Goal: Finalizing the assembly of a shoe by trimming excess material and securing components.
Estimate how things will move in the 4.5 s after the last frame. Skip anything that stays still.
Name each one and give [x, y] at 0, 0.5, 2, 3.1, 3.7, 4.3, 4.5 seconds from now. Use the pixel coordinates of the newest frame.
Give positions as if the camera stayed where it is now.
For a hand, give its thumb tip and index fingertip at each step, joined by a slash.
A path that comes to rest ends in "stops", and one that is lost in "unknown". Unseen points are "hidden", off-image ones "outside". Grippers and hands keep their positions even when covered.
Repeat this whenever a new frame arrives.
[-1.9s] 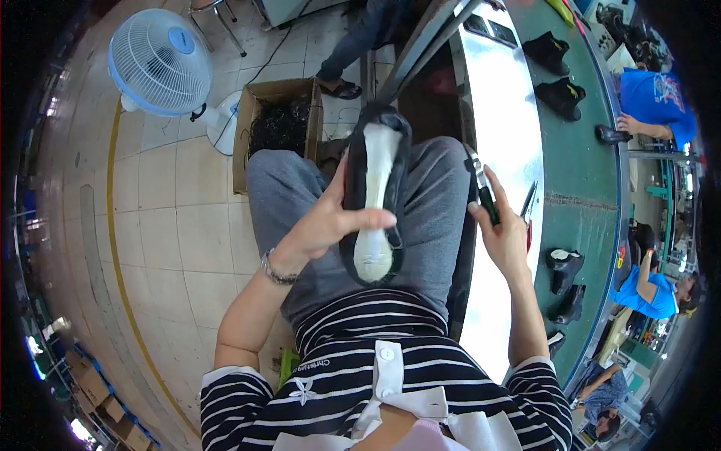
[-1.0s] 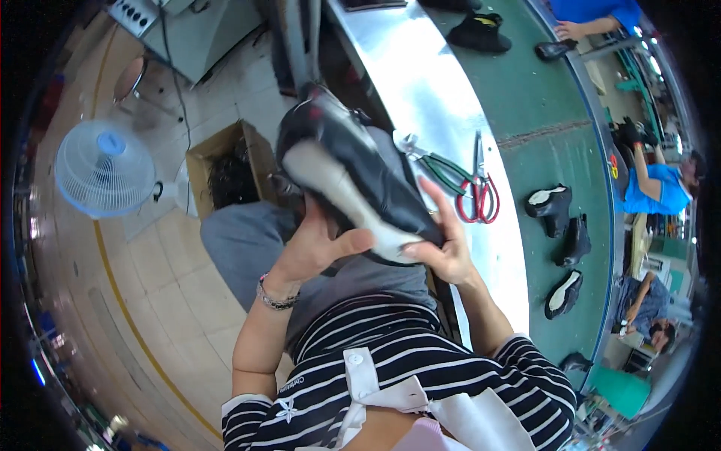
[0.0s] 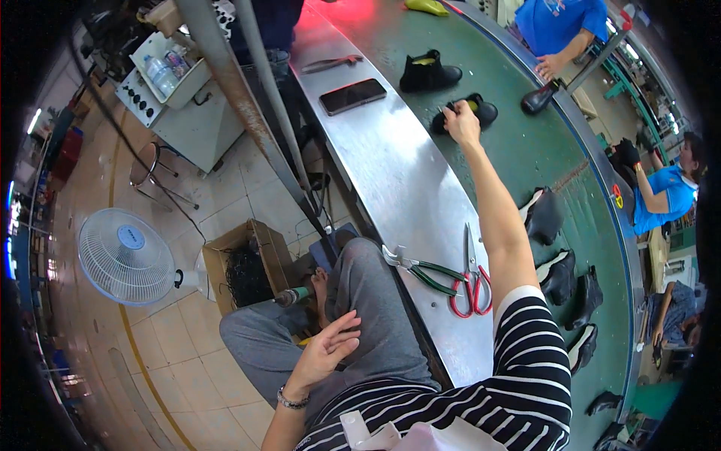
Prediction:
black ankle boot with white insole: [465, 115] [428, 244] [299, 340] [303, 337] [307, 336] [299, 343] [297, 346]
green-handled lasting pliers: [421, 271] [421, 271] [281, 326] [262, 310] [223, 314] [301, 288] [394, 243]
left hand: [355, 345]/[354, 313] [362, 346]/[328, 279] [266, 300]/[256, 280] [260, 291]/[260, 277] [267, 296]/[263, 279] [260, 290]/[262, 278] [261, 289]/[261, 281]
right hand: [443, 110]/[453, 107] [475, 164]/[479, 179] [298, 326]/[294, 295] [320, 306]/[288, 280] [287, 304]/[247, 272] [342, 293]/[330, 249] [404, 245]/[418, 213]

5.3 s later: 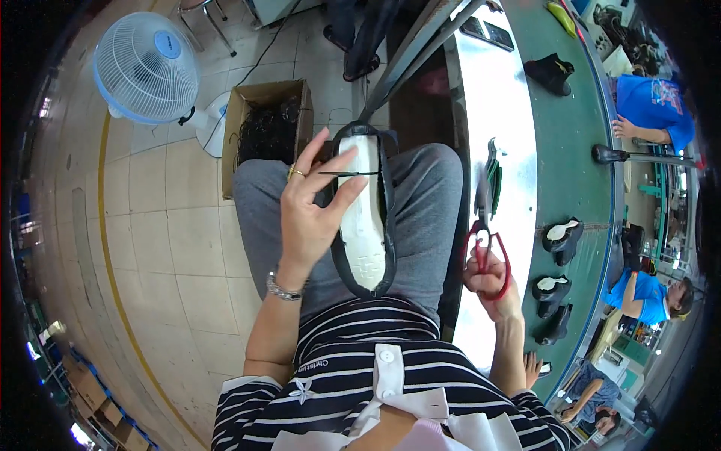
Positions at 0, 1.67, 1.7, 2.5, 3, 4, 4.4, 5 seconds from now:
black ankle boot with white insole: [364, 212] [375, 204] [386, 202] [403, 136] [411, 146] [407, 138] stops
green-handled lasting pliers: [493, 180] [490, 163] [489, 161] [465, 159] [461, 169] [461, 129] [458, 113] [444, 128]
red-handled scissors: [486, 235] [511, 191] stops
left hand: [362, 184]/[348, 148] [359, 176]/[352, 133] [392, 191]/[395, 146] [428, 113]/[410, 115] [417, 173]/[424, 122] [415, 160]/[423, 118] [413, 159]/[416, 124] [384, 160]/[387, 110]
right hand: [475, 277]/[468, 257] [485, 160]/[503, 155] [484, 159]/[502, 154] [472, 154]/[458, 126] [456, 186]/[460, 147] [461, 146]/[464, 106] [460, 141]/[465, 89] [449, 151]/[442, 97]

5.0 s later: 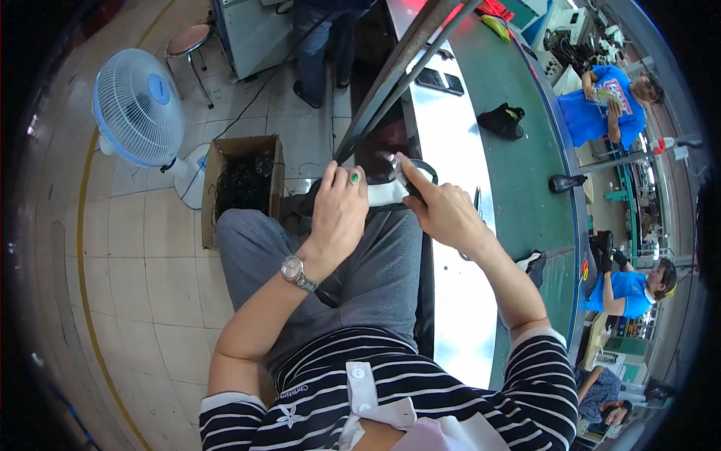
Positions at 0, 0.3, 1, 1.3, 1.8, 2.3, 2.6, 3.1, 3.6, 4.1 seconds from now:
black ankle boot with white insole: [375, 189] [373, 188] [353, 195] [353, 201] [292, 248] [318, 251] [318, 248] [315, 253] stops
green-handled lasting pliers: [408, 180] [393, 185] [388, 171] [388, 163] [382, 249] [351, 255] [359, 265] [329, 191] [329, 201] [323, 228]
left hand: [358, 212]/[359, 168] [358, 207]/[359, 174] [349, 216]/[319, 151] [348, 220]/[325, 148] [292, 227]/[282, 234] [325, 263]/[307, 237] [316, 228]/[329, 209] [326, 221]/[322, 196] [329, 236]/[321, 206] [302, 251]/[318, 231]
right hand: [413, 200]/[405, 155] [401, 200]/[400, 150] [383, 198]/[391, 146] [387, 191]/[381, 148] [380, 264]/[371, 224] [370, 275]/[337, 239] [372, 286]/[340, 244] [356, 198]/[321, 165] [344, 225]/[321, 178] [347, 242]/[315, 211]

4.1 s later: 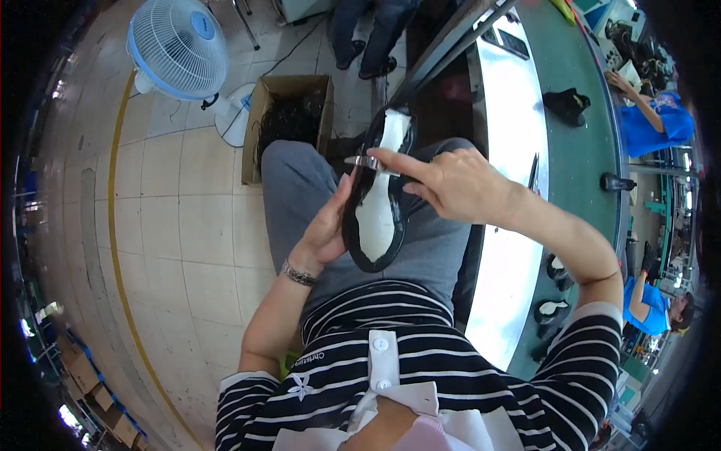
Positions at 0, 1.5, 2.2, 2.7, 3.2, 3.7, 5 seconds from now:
black ankle boot with white insole: [379, 192] [387, 186] [403, 168] [451, 174] [574, 231] [572, 241] [572, 241]
black ankle boot with white insole: [567, 106] [567, 106] [567, 106] [567, 106] [567, 106] [567, 118] [365, 159]
green-handled lasting pliers: [385, 168] [383, 222] [498, 206] [500, 236] stops
left hand: [358, 190]/[374, 173] [390, 257]/[389, 232] [408, 238]/[385, 134] [447, 247]/[431, 189] [490, 237]/[488, 177] [469, 233]/[471, 203] [373, 224]/[327, 149]
right hand: [408, 186]/[378, 148] [420, 241]/[377, 201] [490, 221]/[504, 195] [452, 276]/[482, 205] [567, 233]/[583, 240] [552, 105]/[569, 104] [385, 227]/[400, 158]

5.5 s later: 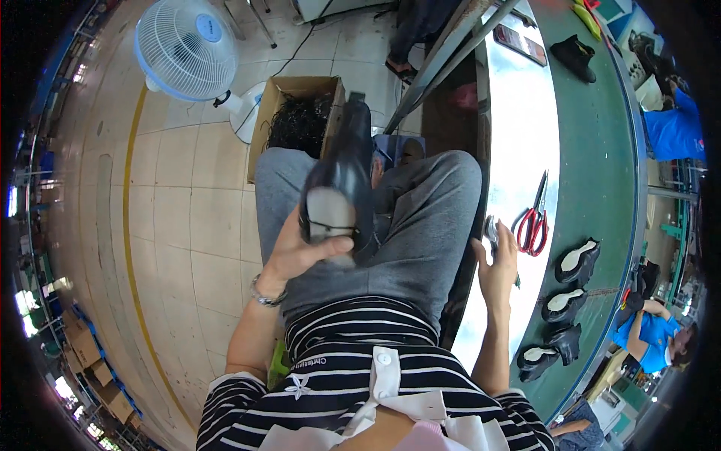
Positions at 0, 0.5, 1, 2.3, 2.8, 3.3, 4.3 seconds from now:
black ankle boot with white insole: [340, 186] [364, 204] [380, 207] [388, 207] [386, 211] [372, 203] [376, 204]
green-handled lasting pliers: [496, 242] [495, 234] [423, 174] [406, 127] [395, 123] [516, 165] [504, 181]
red-handled scissors: [534, 221] [534, 221] [534, 221] [534, 221] [534, 221] [534, 221] [411, 267]
black tie string: [332, 228] [360, 164] [369, 164] stops
left hand: [348, 245]/[332, 188] [376, 189]/[359, 165] [377, 128]/[386, 118] [372, 132]/[379, 118] [372, 138]/[382, 118] [377, 120]/[388, 116] [355, 169]/[355, 159]
right hand: [478, 243]/[498, 219] [489, 248]/[478, 239] [421, 178]/[426, 150] [426, 160]/[406, 99] [413, 161]/[399, 102] [505, 173]/[527, 158] [444, 294]/[393, 290]

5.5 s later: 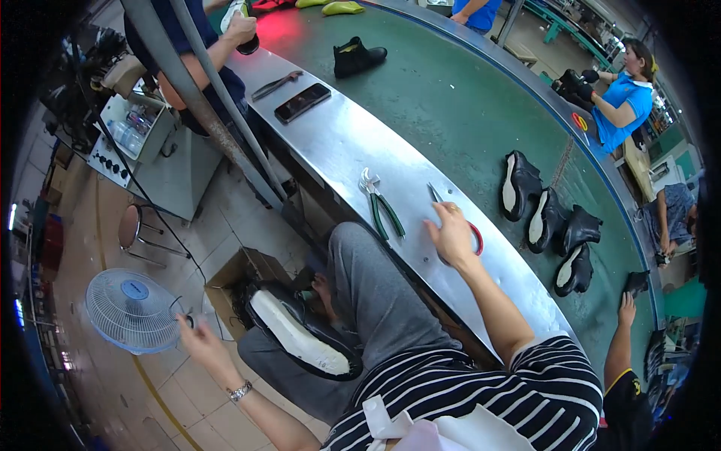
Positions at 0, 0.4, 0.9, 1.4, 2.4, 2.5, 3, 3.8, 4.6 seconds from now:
black ankle boot with white insole: [300, 330] [322, 326] [293, 248] [313, 252] [318, 251] [322, 253] [319, 252] [322, 249] [319, 243]
green-handled lasting pliers: [381, 205] [374, 188] [385, 199] [335, 245] [305, 203] [316, 221] [306, 208] [292, 245] [279, 267]
left hand: [196, 322]/[179, 314] [305, 303]/[292, 278] [282, 224]/[279, 219] [317, 260]/[287, 234] [321, 269]/[300, 244] [323, 268]/[303, 242] [323, 270]/[298, 245] [323, 266]/[306, 256] [301, 285]/[277, 266]
right hand: [428, 224]/[436, 206] [370, 208]/[383, 185] [383, 207]/[380, 183] [337, 245]/[314, 227] [324, 221]/[310, 183] [339, 234]/[320, 203] [328, 231]/[312, 185] [329, 249]/[292, 218] [311, 271]/[281, 242]

